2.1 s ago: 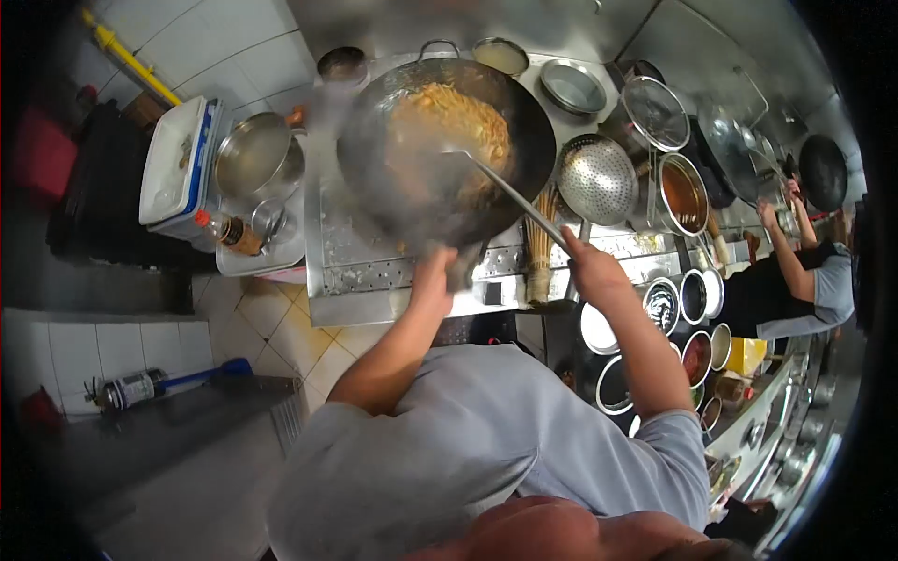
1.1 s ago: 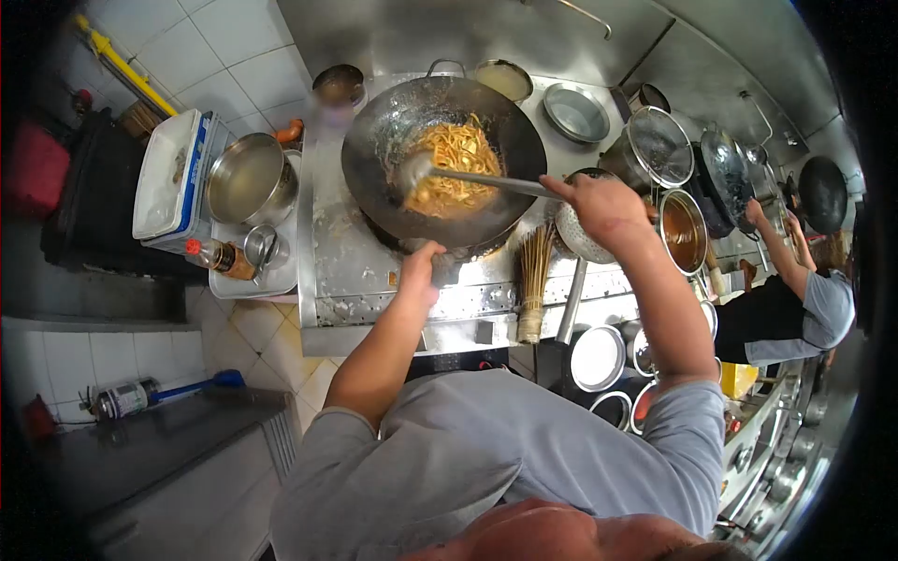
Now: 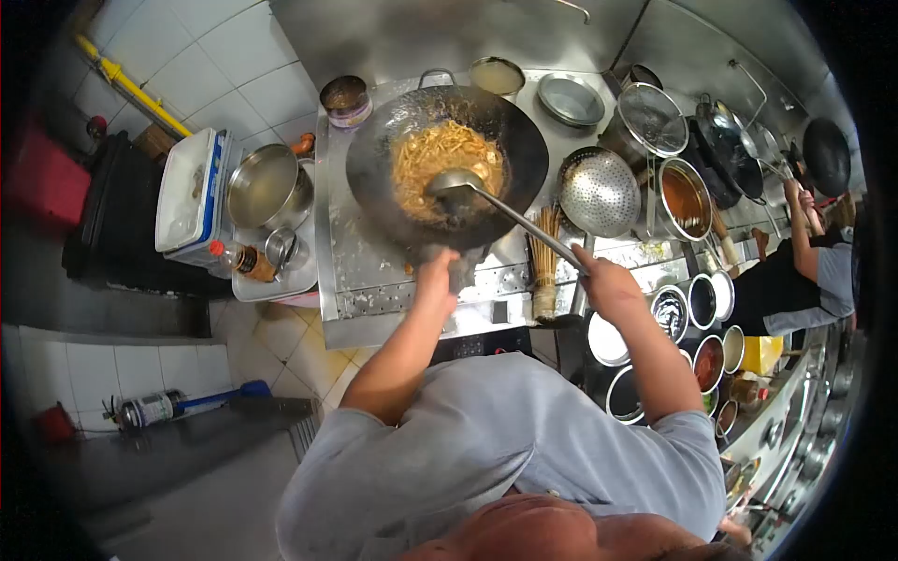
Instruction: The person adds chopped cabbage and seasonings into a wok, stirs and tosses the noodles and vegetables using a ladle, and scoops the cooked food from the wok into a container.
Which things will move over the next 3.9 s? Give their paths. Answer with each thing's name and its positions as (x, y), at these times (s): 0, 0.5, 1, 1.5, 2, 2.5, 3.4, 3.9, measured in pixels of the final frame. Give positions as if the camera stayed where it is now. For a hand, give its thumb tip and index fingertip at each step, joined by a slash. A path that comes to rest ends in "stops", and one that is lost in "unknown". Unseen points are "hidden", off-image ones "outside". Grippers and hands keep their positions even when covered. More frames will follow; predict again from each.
large black wok: (448, 170) (446, 159) (445, 151) (447, 155) (438, 172) (444, 169) (461, 155) (452, 175)
long metal ladle: (512, 215) (529, 186) (483, 157) (486, 156) (504, 209) (511, 221) (495, 146) (539, 228)
grey cloth: (462, 269) (450, 252) (452, 249) (454, 247) (456, 265) (461, 264) (444, 247) (461, 280)
left hand: (451, 258)/(455, 259) (447, 233)/(446, 235) (448, 230)/(447, 230) (450, 225)/(452, 228) (450, 253)/(453, 256) (454, 249)/(458, 252) (441, 223)/(447, 224) (454, 251)/(455, 254)
right hand: (590, 281)/(578, 247) (578, 282)/(582, 249) (527, 213)/(529, 187) (587, 166)/(556, 154) (590, 273)/(576, 237) (595, 288)/(584, 255) (524, 190)/(520, 182) (640, 276)/(619, 237)

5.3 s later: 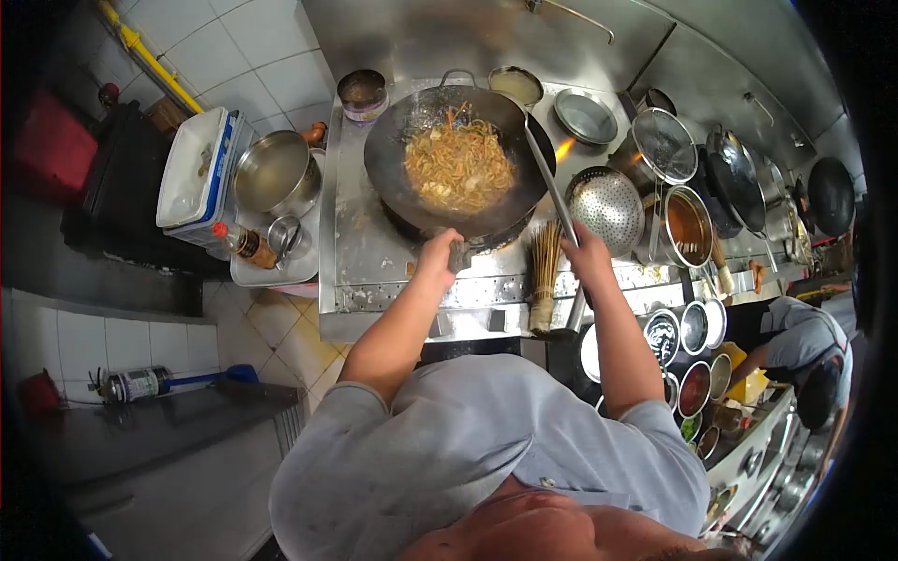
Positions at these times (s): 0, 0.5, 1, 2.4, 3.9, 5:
large black wok: (459, 163) (461, 157) (455, 178) (460, 160) (452, 186) (457, 162)
long metal ladle: (550, 185) (511, 170) (524, 218) (539, 192) (512, 206) (530, 222)
grey cloth: (457, 255) (456, 253) (461, 276) (457, 258) (460, 295) (459, 259)
left hand: (460, 236)/(457, 237) (460, 233)/(460, 233) (458, 261)/(461, 265) (458, 237)/(452, 237) (455, 277)/(458, 277) (458, 243)/(457, 242)
right hand: (563, 245)/(570, 223) (610, 179)/(585, 165) (594, 285)/(585, 251) (600, 255)/(593, 228) (574, 278)/(569, 245) (614, 286)/(602, 252)

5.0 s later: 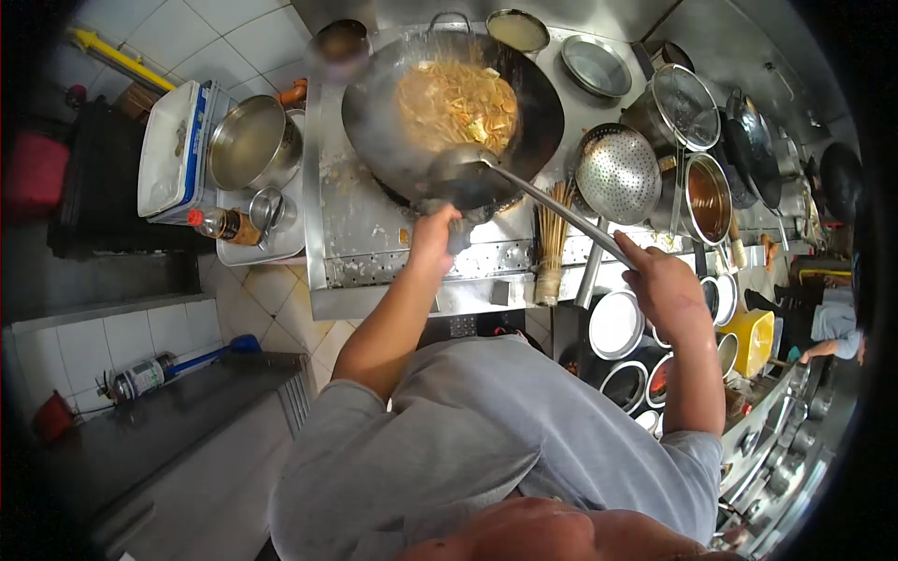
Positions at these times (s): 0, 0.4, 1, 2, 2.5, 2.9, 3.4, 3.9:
large black wok: (452, 121) (453, 145) (455, 167) (455, 113) stops
long metal ladle: (540, 198) (523, 171) (527, 177) (490, 107) (594, 154) (579, 155) (596, 146) (567, 170)
grey cloth: (457, 233) (466, 285) (460, 321) (455, 227) stops
left hand: (456, 215)/(455, 214) (459, 261)/(458, 261) (453, 286)/(454, 282) (453, 200)/(451, 203) (452, 203)/(452, 205) (453, 199)/(454, 200) (452, 194)/(457, 194) (457, 203)/(454, 205)
right hand: (635, 281)/(625, 239) (598, 258)/(593, 222) (596, 273)/(595, 236) (558, 166)/(547, 136) (672, 237)/(666, 205) (606, 264)/(614, 249) (597, 255)/(594, 261) (611, 272)/(616, 238)

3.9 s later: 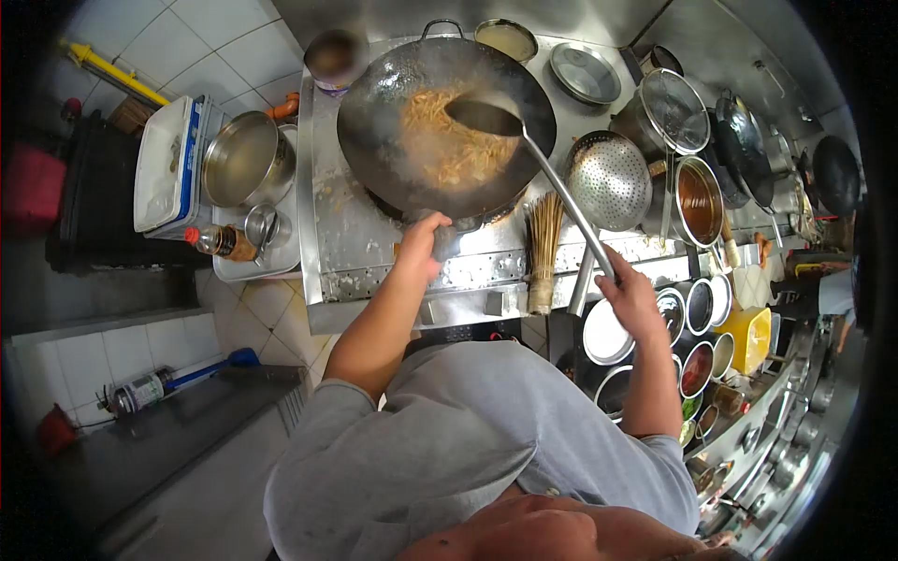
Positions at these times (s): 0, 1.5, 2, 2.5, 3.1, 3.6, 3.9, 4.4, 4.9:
large black wok: (446, 128) (450, 131) (445, 129) (445, 128) (446, 129) (446, 132) (445, 165) (438, 204) (442, 207)
long metal ladle: (554, 182) (577, 168) (573, 149) (562, 159) (564, 168) (562, 175) (559, 232) (528, 212) (511, 211)
grey cloth: (445, 241) (452, 244) (452, 243) (453, 241) (452, 240) (450, 243) (456, 284) (450, 352) (449, 355)
left hand: (447, 217)/(445, 219) (451, 218)/(447, 219) (450, 217)/(446, 218) (447, 210)/(448, 215) (448, 210)/(450, 214) (451, 216)/(451, 220) (453, 254)/(453, 257) (446, 325)/(448, 318) (446, 324)/(448, 311)
right hand: (600, 281)/(605, 247) (584, 285)/(596, 267) (582, 257)/(584, 245) (578, 259)/(580, 245) (580, 272)/(583, 258) (588, 283)/(594, 267) (641, 308)/(638, 270) (594, 298)/(593, 262) (576, 297)/(580, 265)

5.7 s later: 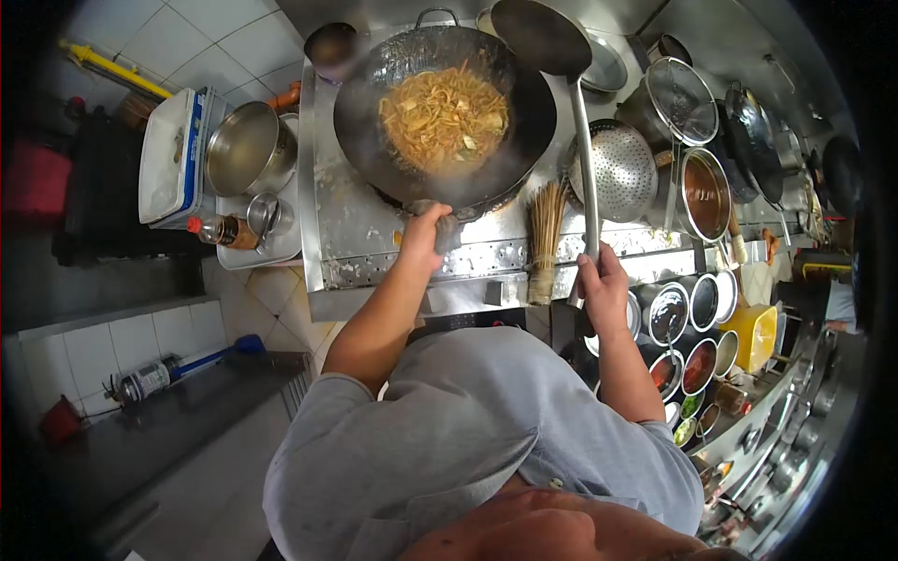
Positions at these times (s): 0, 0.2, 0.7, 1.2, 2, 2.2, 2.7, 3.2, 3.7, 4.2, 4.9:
long metal ladle: (586, 150) (581, 140) (571, 132) (484, 105) (518, 168) (505, 195) (510, 168) (523, 162) (534, 153) (493, 180) (508, 152)
grey cloth: (446, 231) (447, 230) (448, 231) (450, 231) (451, 232) (452, 232) (453, 235) (457, 231) (450, 234) (438, 258) (452, 237)
left hand: (448, 205)/(445, 208) (447, 206)/(447, 205) (445, 201)/(447, 202) (448, 207)/(447, 206) (446, 207)/(449, 204) (447, 206)/(450, 202) (446, 205)/(449, 202) (446, 202)/(451, 199) (447, 206)/(455, 207) (426, 242)/(439, 238) (427, 211)/(448, 206)
right hand: (580, 258)/(585, 246) (580, 244)/(580, 239) (576, 228)/(578, 223) (553, 149)/(544, 125) (539, 205)/(539, 194) (532, 236)/(518, 230) (545, 261)/(532, 238) (558, 257)/(561, 221) (548, 204)/(554, 175) (541, 274)/(535, 232) (534, 192)/(527, 164)

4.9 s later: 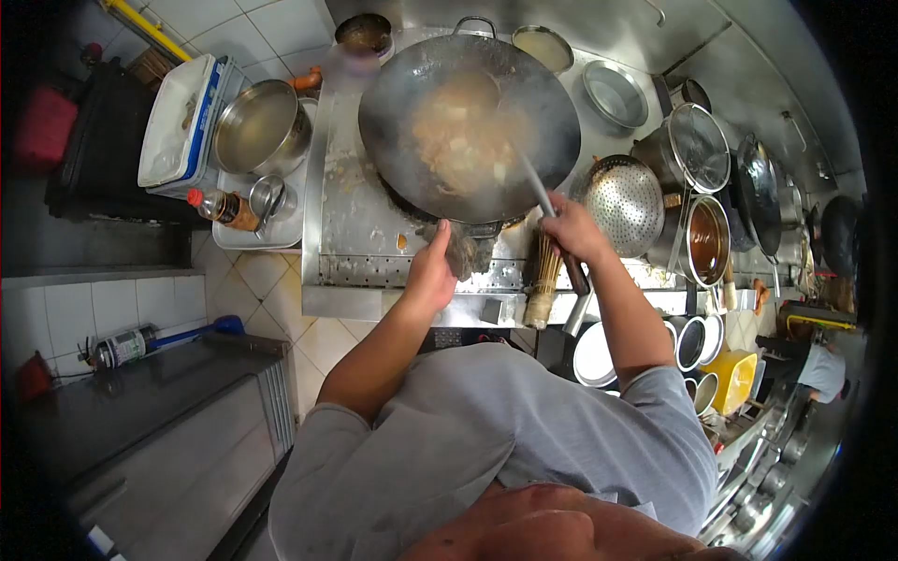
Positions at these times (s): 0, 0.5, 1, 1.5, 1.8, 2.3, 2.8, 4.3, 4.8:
large black wok: (469, 130) (470, 131) (461, 161) (454, 170) (453, 195) (465, 135) (473, 124) (473, 151) (472, 131)
long metal ladle: (530, 174) (533, 185) (534, 251) (536, 250) (513, 211) (591, 231) (606, 174) (555, 230) (594, 193)
grey cloth: (464, 251) (465, 247) (465, 291) (454, 295) (437, 334) (452, 244) (455, 240) (457, 263) (455, 245)
left hand: (444, 222)/(464, 219) (455, 210)/(468, 210) (462, 261)/(466, 263) (453, 274)/(457, 276) (434, 309)/(440, 304) (457, 219)/(454, 222) (462, 215)/(461, 216) (459, 240)/(458, 244) (459, 219)/(457, 221)
right hand: (550, 218)/(547, 189) (583, 289)/(581, 240) (607, 353)/(594, 298) (594, 357)/(588, 304) (565, 326)/(563, 280) (560, 345)/(581, 321) (593, 292)/(605, 265) (577, 354)/(589, 317) (576, 309)/(595, 279)

